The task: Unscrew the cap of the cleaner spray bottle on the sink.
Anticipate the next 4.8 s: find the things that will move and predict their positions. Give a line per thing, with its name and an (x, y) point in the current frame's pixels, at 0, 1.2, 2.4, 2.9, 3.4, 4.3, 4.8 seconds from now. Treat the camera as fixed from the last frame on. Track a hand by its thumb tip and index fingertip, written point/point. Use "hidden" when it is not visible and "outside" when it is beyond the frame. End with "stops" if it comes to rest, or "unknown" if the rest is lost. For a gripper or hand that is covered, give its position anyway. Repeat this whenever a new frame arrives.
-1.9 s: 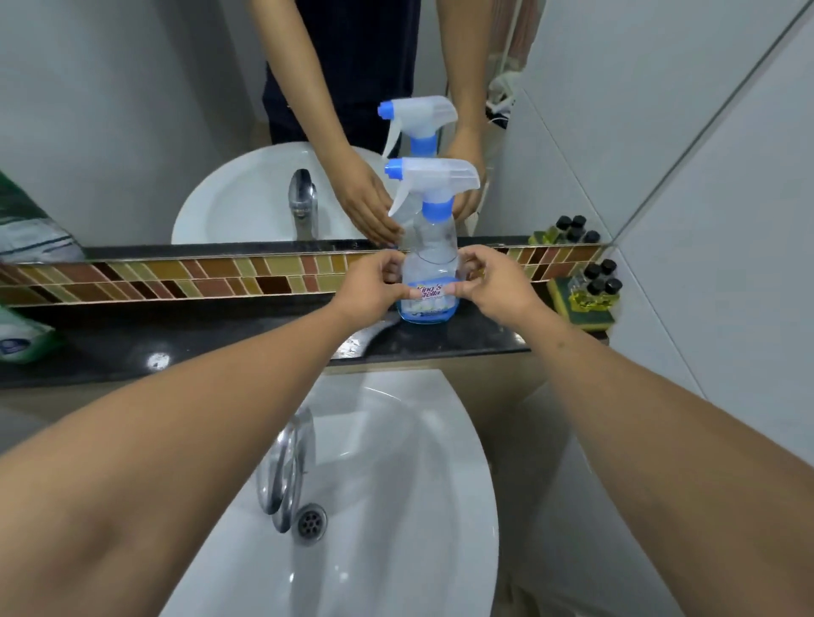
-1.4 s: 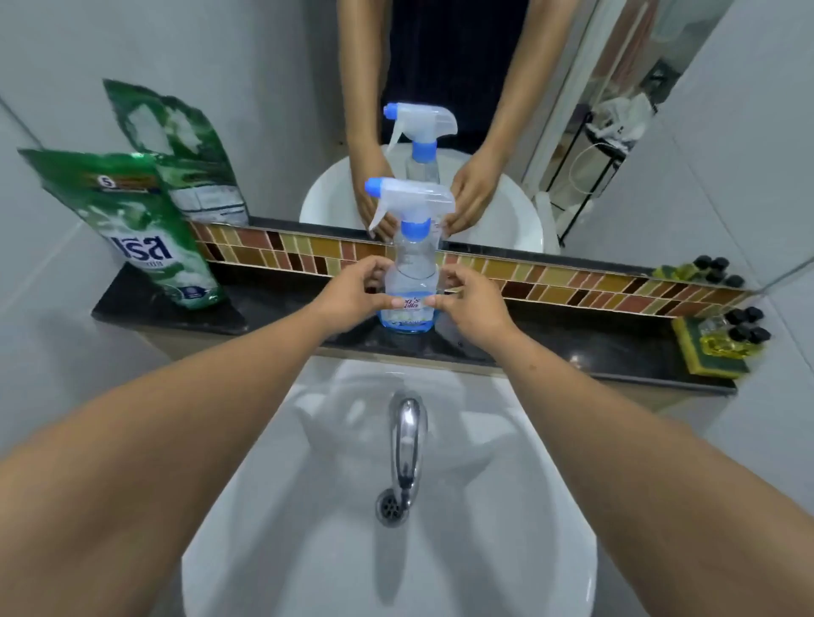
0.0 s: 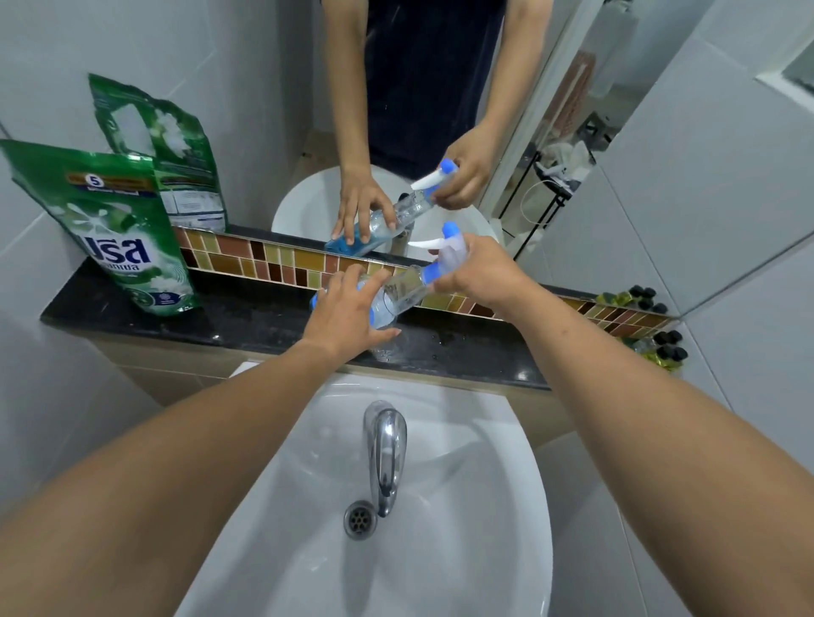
white and blue spray trigger cap: (450, 253) (452, 251) (583, 192) (597, 210) (597, 226) (609, 218) (593, 220)
left hand: (398, 331)/(383, 271) (402, 336)/(391, 262) (394, 336)/(391, 265) (395, 337)/(394, 264) (397, 337)/(397, 264) (398, 334)/(400, 265) (404, 334)/(404, 262)
right hand: (426, 282)/(438, 266) (419, 273)/(437, 252) (551, 202)/(608, 126) (561, 222)/(633, 150) (562, 236)/(629, 169) (570, 226)/(642, 156) (555, 230)/(623, 164)

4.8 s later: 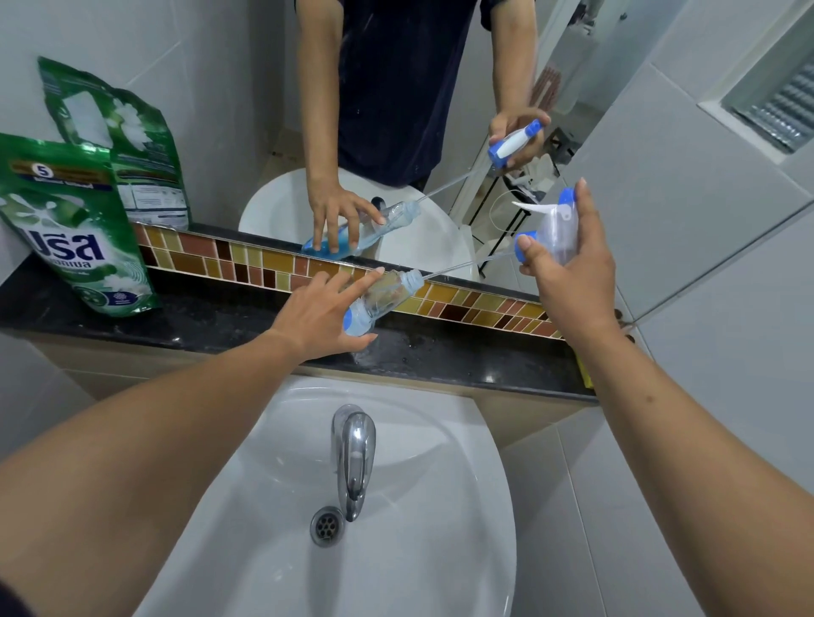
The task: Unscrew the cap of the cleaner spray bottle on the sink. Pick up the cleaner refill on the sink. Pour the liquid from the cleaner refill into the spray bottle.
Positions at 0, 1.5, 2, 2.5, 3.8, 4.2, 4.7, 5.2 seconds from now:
clear plastic spray bottle: (365, 307) (354, 289) (364, 293) (383, 299) (350, 302) (350, 302) (364, 288) (378, 276)
white and blue spray trigger cap: (555, 229) (599, 306) (527, 355) stops
green cleaner refill pouch: (64, 229) (64, 229) (64, 229) (64, 229) (104, 227) (138, 234) (367, 289) (516, 267)
left hand: (375, 337)/(375, 265) (371, 317)/(351, 246) (389, 301)/(338, 275) (405, 300)/(348, 276) (25, 230)/outside (94, 245)/(45, 223) (271, 267)/(268, 259) (413, 285)/(361, 265)
right hand: (520, 238)/(582, 178) (594, 307)/(608, 294) (531, 347)/(532, 351) (537, 337)/(538, 351) (117, 257)/(155, 232) (134, 232)/(128, 238) (407, 292)/(399, 307) (573, 246)/(572, 269)

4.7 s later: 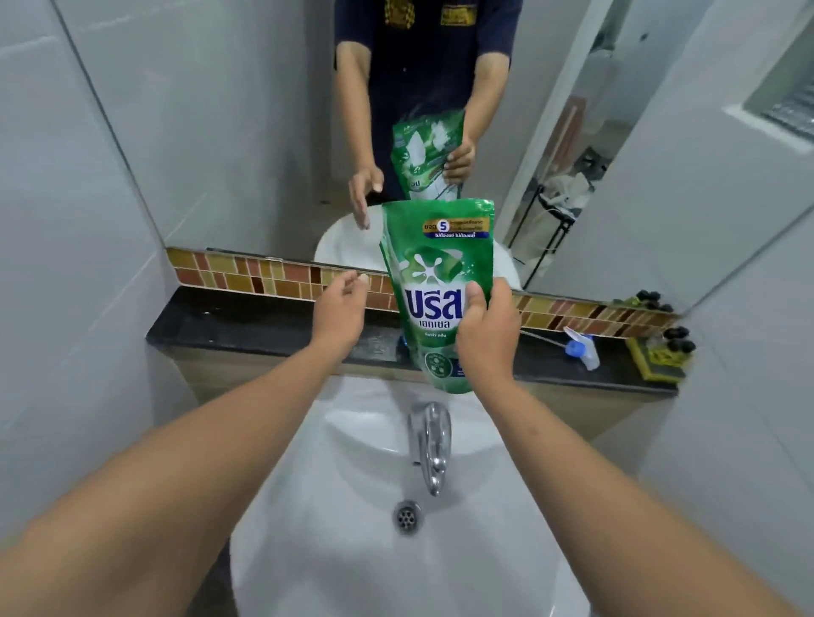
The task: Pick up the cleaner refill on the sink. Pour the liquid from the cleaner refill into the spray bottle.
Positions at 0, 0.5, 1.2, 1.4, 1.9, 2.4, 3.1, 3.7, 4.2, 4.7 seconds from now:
green cleaner refill pouch: (440, 290) (565, 262) (537, 228) (534, 225) (532, 219) (531, 219) (529, 219) (531, 212) stops
left hand: (366, 278)/(359, 274) (475, 287)/(428, 276) (459, 296)/(417, 268) stops
right hand: (477, 284)/(471, 297) (611, 238)/(612, 257) (555, 192)/(571, 203) (549, 189)/(568, 198) (539, 181)/(562, 191) (537, 181)/(561, 189) (535, 179)/(559, 186) (537, 170)/(563, 176) stops

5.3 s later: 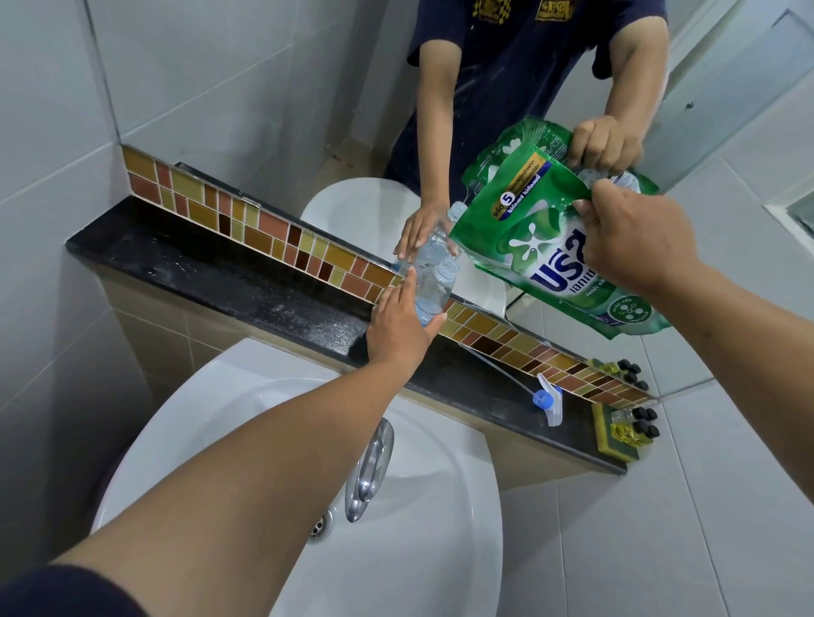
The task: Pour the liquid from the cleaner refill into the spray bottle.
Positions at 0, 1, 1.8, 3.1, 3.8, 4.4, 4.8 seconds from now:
clear plastic spray bottle: (427, 300) (427, 301) (428, 300) (428, 301) (414, 315) stops
green cleaner refill pouch: (555, 246) (555, 248) (543, 268) (533, 279) (526, 256) (251, 208) (187, 182)
left hand: (447, 313)/(407, 267) (447, 313)/(407, 266) (447, 312)/(407, 265) (446, 313)/(406, 266) (410, 286)/(379, 260) (243, 218)/(204, 218) (181, 193)/(160, 190)
right hand: (581, 198)/(607, 217) (584, 202)/(611, 220) (578, 231)/(594, 250) (576, 246)/(588, 267) (582, 237)/(580, 263) (273, 198)/(279, 234) (215, 189)/(217, 216)

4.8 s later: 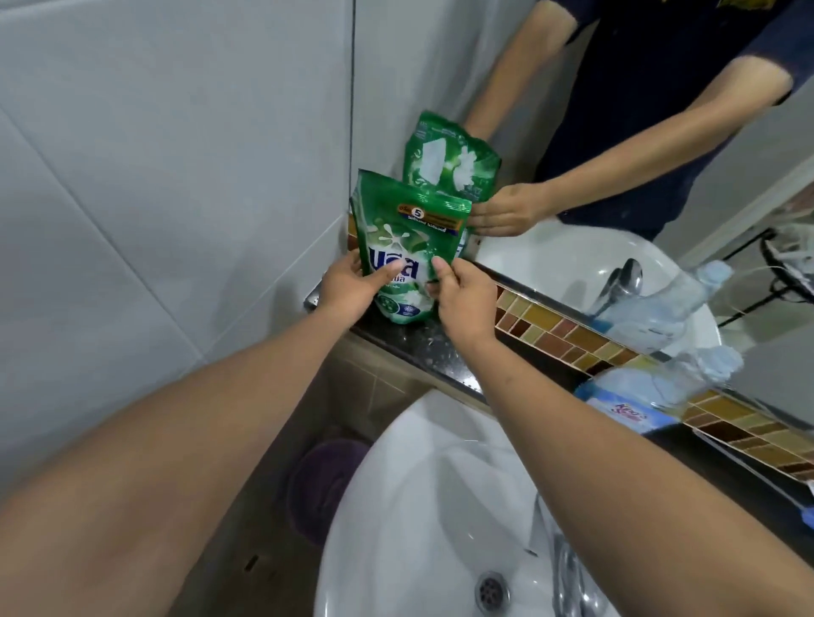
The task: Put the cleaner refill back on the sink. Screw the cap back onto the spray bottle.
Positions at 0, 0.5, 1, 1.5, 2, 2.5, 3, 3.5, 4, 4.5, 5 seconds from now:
clear plastic spray bottle: (644, 394) (644, 394) (644, 394) (648, 392) (616, 393) (593, 396) (617, 407) (656, 407) (653, 395) stops
white and blue spray trigger cap: (808, 511) (808, 511) (808, 511) (811, 511) outside outside (805, 444) (779, 378) (712, 329) (699, 324) (701, 325)
left hand: (404, 263)/(381, 256) (394, 278)/(376, 275) (669, 405)/(612, 358) (715, 399)/(658, 364) (659, 433)/(648, 370) (639, 447)/(649, 374) (668, 459)/(680, 388) (711, 448)/(692, 382) (699, 416)/(652, 340) (684, 415)/(637, 345) (683, 416)/(637, 347)
right hand: (439, 261)/(437, 286) (488, 342)/(492, 325) (745, 524)/(731, 502) outside outside outside (810, 501)/outside (803, 432)/outside (727, 376)/(732, 317) (700, 356)/(722, 314) (704, 364)/(719, 287)

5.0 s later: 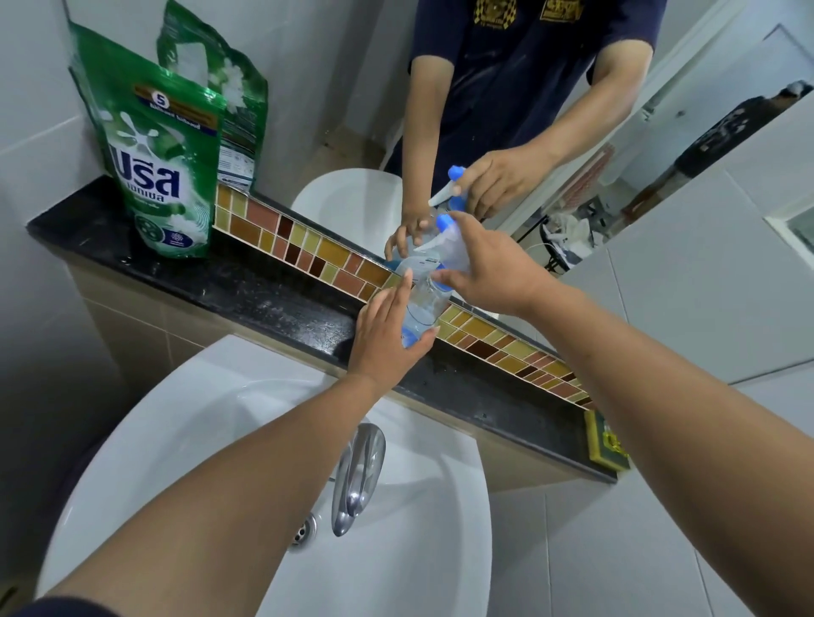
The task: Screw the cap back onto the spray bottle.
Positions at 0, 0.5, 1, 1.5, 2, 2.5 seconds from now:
clear plastic spray bottle: (418, 313) (418, 313) (418, 312) (412, 326) (415, 333) (546, 374)
white and blue spray trigger cap: (446, 248) (443, 252) (447, 248) (462, 255) (457, 259) (608, 316)
left hand: (436, 327)/(405, 272) (436, 328)/(405, 272) (436, 328)/(407, 272) (409, 332)/(401, 275) (409, 340)/(405, 292) (545, 379)/(528, 345)
right hand: (434, 270)/(446, 207) (434, 277)/(440, 230) (441, 283)/(439, 229) (454, 294)/(466, 247) (422, 352)/(433, 320) (556, 396)/(564, 362)

